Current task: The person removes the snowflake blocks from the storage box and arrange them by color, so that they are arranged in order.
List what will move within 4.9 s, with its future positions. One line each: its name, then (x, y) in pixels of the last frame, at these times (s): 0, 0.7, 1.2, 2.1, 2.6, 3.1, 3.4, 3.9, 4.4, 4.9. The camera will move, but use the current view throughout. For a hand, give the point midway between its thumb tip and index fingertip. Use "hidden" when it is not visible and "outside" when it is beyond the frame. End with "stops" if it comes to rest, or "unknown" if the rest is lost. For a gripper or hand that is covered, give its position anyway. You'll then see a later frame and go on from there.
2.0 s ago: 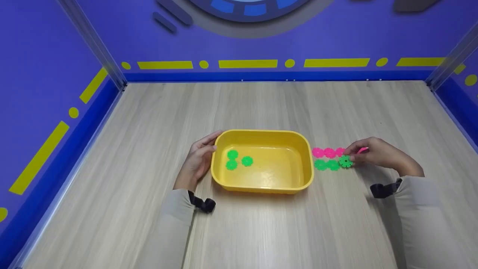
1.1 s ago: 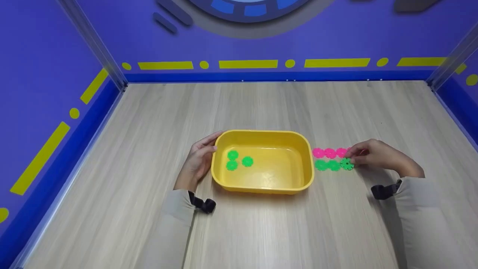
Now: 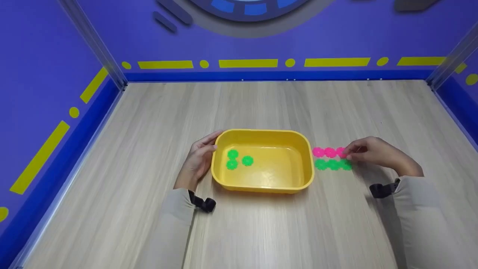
right hand: (348, 160) (343, 152) (335, 148) (311, 143) (298, 146) (284, 148) (275, 147) (261, 151) (254, 158) (250, 161)

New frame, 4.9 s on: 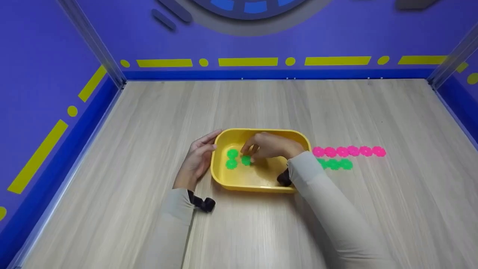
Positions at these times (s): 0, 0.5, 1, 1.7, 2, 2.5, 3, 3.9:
green snowflake block: (246, 161) (247, 162) (249, 165) (254, 167) (256, 167) (259, 165) (263, 160) (283, 150)
right hand: (250, 160) (248, 165) (252, 169) (259, 170) (260, 170) (261, 166) (265, 161) (285, 152)

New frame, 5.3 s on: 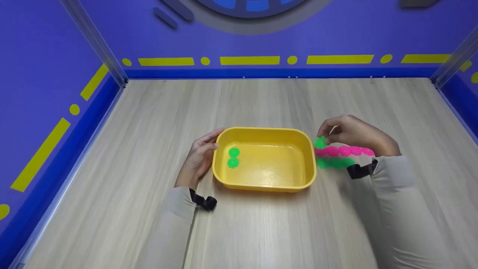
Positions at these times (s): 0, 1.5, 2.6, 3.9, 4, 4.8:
green snowflake block: (320, 143) (354, 153) (361, 161) stops
right hand: (324, 144) (358, 154) (363, 162) (357, 156) (356, 154) (337, 138)

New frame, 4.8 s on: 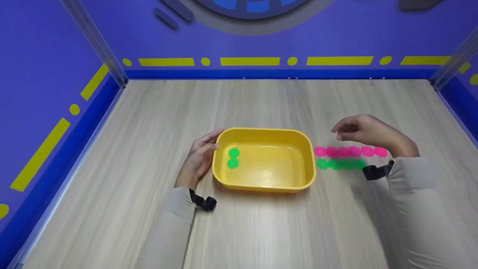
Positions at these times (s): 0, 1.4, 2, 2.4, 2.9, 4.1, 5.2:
right hand: (337, 139) (293, 134) (278, 135) (267, 139) (255, 143) (239, 155) (242, 160)

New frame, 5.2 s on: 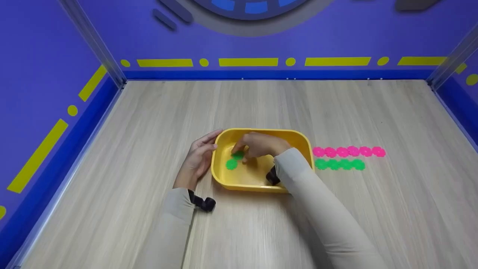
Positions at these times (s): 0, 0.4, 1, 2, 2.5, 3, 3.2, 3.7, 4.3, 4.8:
green snowflake block: (238, 155) (246, 160) (249, 162) (255, 160) (258, 155) (265, 153) (270, 150) (279, 145) (293, 138) (305, 137)
right hand: (241, 160) (248, 163) (252, 166) (256, 164) (260, 158) (267, 155) (270, 153) (281, 147) (296, 140) (307, 139)

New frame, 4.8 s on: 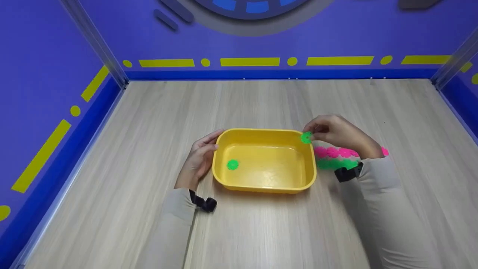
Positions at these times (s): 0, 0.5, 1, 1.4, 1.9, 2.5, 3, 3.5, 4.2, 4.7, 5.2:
green snowflake block: (306, 137) (317, 138) (330, 139) (342, 140) (353, 143) (364, 151) (370, 157) (373, 162) stops
right hand: (309, 140) (321, 139) (334, 140) (346, 141) (356, 144) (367, 150) (371, 155) (372, 160) (372, 162) (371, 162) (368, 156)

